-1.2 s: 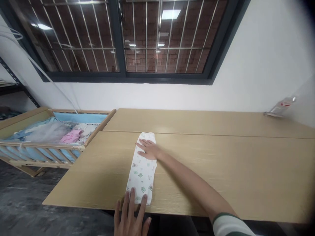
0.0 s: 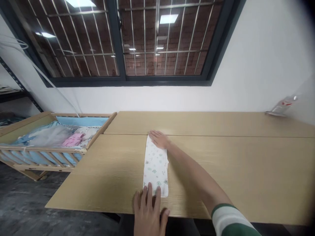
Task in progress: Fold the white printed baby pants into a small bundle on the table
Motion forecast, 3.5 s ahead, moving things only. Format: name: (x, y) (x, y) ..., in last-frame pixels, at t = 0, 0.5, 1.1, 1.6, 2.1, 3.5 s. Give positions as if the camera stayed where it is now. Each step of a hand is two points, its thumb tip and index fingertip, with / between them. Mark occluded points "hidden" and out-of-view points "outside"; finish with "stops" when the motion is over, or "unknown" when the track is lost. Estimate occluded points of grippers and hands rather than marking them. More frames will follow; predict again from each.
white printed baby pants: (156, 167) (156, 167) (162, 174) (160, 157) (163, 157) (159, 159)
left hand: (163, 205)/(160, 187) (151, 208)/(154, 195) (149, 204)/(155, 199) (153, 141)/(154, 140) (159, 156)/(156, 147) (160, 177)/(158, 168)
right hand: (152, 140)/(148, 134) (167, 202)/(160, 191) (178, 206)/(171, 204) (167, 141)/(165, 143) (165, 140)/(164, 136) (153, 145)/(150, 136)

